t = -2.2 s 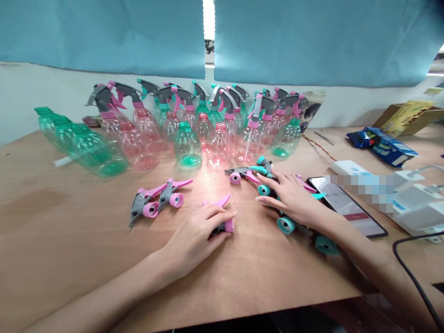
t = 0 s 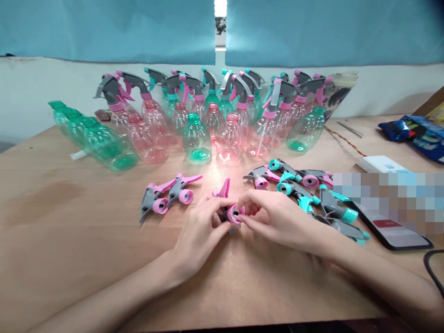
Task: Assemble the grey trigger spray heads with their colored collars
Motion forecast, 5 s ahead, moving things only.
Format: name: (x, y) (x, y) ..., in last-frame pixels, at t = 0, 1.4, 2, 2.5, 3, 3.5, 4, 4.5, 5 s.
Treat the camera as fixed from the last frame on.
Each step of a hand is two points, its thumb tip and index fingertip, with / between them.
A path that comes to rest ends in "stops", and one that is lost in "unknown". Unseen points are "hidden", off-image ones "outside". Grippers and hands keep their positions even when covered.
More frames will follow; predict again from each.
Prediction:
grey spray head with pink collar: (227, 209) (228, 209) (229, 208) (232, 212) (232, 213) (233, 216) (230, 215) (233, 216) (232, 219)
left hand: (231, 221)/(238, 209) (231, 214)/(233, 213) (238, 219)/(236, 206) (238, 221)/(239, 210) (235, 221)/(243, 207) (235, 223)/(245, 211) (233, 224)/(242, 216) (236, 226)/(244, 217) (239, 229)/(242, 228)
right hand: (243, 215)/(243, 215) (244, 218)/(235, 205) (245, 207)/(248, 195) (248, 211)/(249, 211) (254, 216)/(247, 215) (253, 217)/(244, 209) (246, 219)/(240, 211) (247, 217)/(246, 214) (245, 221)/(243, 219)

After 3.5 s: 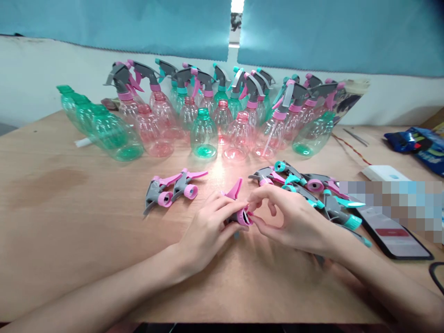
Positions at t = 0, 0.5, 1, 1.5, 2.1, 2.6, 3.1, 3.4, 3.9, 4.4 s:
grey spray head with pink collar: (237, 214) (235, 213) (238, 213) (237, 216) (227, 212) (190, 212) (199, 205) stops
grey spray head with teal collar: (309, 240) (309, 240) (309, 240) (309, 240) (309, 240) (309, 240) (316, 240) (302, 228) (250, 208) (248, 216)
left hand: (239, 220)/(251, 209) (237, 221)/(247, 214) (240, 223)/(249, 216) (243, 226)/(247, 226) (232, 223)/(242, 208) (191, 218)/(205, 220) (314, 267)/(303, 234) (308, 245)/(309, 232) (258, 224)/(265, 210) (251, 226)/(262, 210)
right hand: (259, 216)/(250, 207) (252, 217)/(247, 208) (252, 216)/(252, 212) (250, 219)/(249, 217) (252, 213)/(260, 217) (320, 201)/(319, 210) (338, 235)/(332, 235) (337, 246)/(330, 245) (274, 229)/(270, 229) (260, 217)/(268, 218)

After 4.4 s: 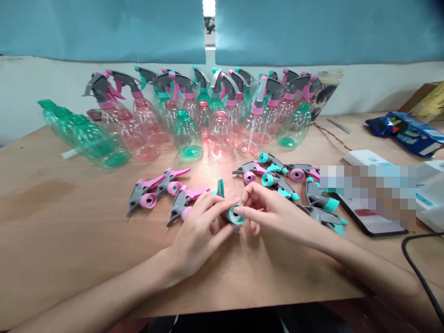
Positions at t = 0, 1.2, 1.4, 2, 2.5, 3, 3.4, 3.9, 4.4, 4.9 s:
grey spray head with teal collar: (231, 211) (231, 213) (231, 213) (233, 212) (236, 211) (239, 205) (230, 198) (231, 198) (233, 200) (236, 203)
left hand: (232, 220)/(240, 203) (232, 222)/(242, 209) (232, 220)/(241, 207) (227, 219)/(241, 213) (228, 219)/(242, 214) (235, 216)/(247, 208) (234, 208)/(242, 196) (232, 207)/(242, 193) (234, 209)/(243, 195) (235, 212)/(247, 198)
right hand: (237, 210)/(245, 210) (243, 218)/(238, 216) (241, 226)/(234, 211) (237, 229)/(234, 217) (238, 220)/(233, 215) (244, 215)/(248, 220) (240, 210)/(240, 213) (245, 198)/(242, 192) (245, 201)/(251, 212) (245, 203)/(255, 195)

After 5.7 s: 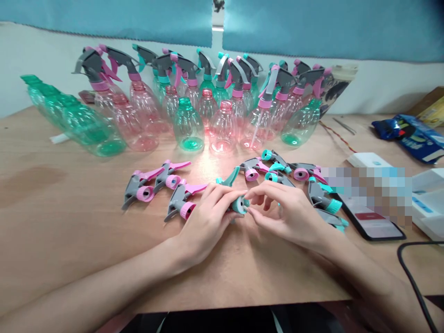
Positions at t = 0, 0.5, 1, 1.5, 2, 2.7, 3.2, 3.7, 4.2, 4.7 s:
grey spray head with teal collar: (236, 201) (236, 201) (238, 201) (240, 203) (238, 201) (177, 217) (151, 227) (149, 218) stops
grey spray head with teal collar: (280, 181) (280, 181) (280, 181) (280, 181) (280, 181) (280, 181) (280, 181) (280, 181) (281, 179) (269, 200)
grey spray head with teal collar: (331, 221) (331, 221) (331, 221) (331, 221) (331, 221) (331, 221) (331, 227) (331, 234) (327, 225) (322, 228)
left hand: (236, 208)/(248, 196) (234, 208)/(251, 198) (236, 208)/(253, 196) (238, 210)/(254, 200) (237, 209)/(253, 194) (175, 236)/(178, 219) (140, 250)/(155, 227) (234, 235)/(241, 224) (300, 205)/(299, 186) (285, 198)/(276, 191)
right hand: (253, 210)/(247, 203) (250, 209)/(243, 206) (254, 206)/(248, 204) (249, 208)/(244, 206) (249, 207)/(242, 209) (248, 214)/(245, 214) (257, 233)/(253, 228) (342, 239)/(331, 226) (305, 239)/(319, 192) (296, 243)/(295, 201)

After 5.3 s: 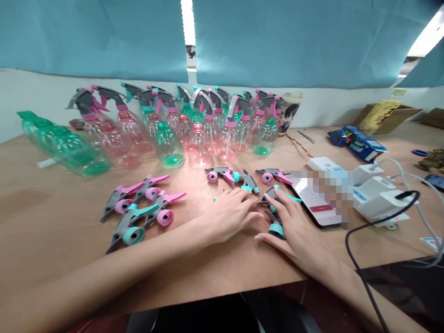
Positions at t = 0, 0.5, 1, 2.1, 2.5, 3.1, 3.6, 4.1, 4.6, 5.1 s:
grey spray head with teal collar: (234, 205) (235, 212) (235, 212) (224, 220) (222, 227) (215, 218) (201, 211) (199, 209) (204, 211) (204, 211)
grey spray head with pink collar: (273, 176) (270, 173) (254, 181) stops
grey spray head with teal collar: (275, 195) hidden hidden (258, 195) stops
grey spray head with teal collar: (277, 224) (269, 224) (269, 224) (265, 224) (265, 223) (245, 216) stops
left hand: (261, 215)/(261, 204) (251, 187)/(237, 170) (247, 177)/(240, 178) (199, 229)/(224, 225) (217, 237)/(221, 240) (214, 233)/(219, 219) (207, 221)/(205, 212) (201, 216)/(203, 212) (203, 219)/(206, 221) (202, 220)/(207, 218)
right hand: (259, 234)/(265, 197) (251, 193)/(260, 170) (242, 192)/(244, 181) (255, 217)/(249, 211) (262, 214)/(258, 208) (231, 220)/(229, 221) (204, 215)/(206, 201) (197, 210)/(204, 203) (204, 208)/(209, 196) (208, 210)/(207, 200)

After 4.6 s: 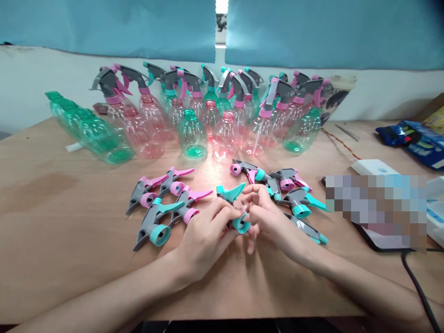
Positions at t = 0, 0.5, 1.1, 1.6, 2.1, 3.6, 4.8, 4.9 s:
grey spray head with teal collar: (236, 213) (235, 212) (237, 214) (238, 214) (228, 202) (232, 209) (238, 212) (238, 213)
left hand: (236, 222)/(241, 225) (234, 222)/(241, 222) (233, 224)/(243, 223) (235, 224)/(243, 224) (233, 214)/(238, 217) (235, 219)/(238, 213) (236, 224)/(248, 207) (237, 223)/(248, 210)
right hand: (240, 211)/(243, 197) (243, 214)/(240, 200) (246, 219)/(240, 202) (243, 215)/(245, 200) (238, 212)/(263, 230) (239, 217)/(248, 230) (256, 219)/(247, 218) (256, 221)/(247, 219)

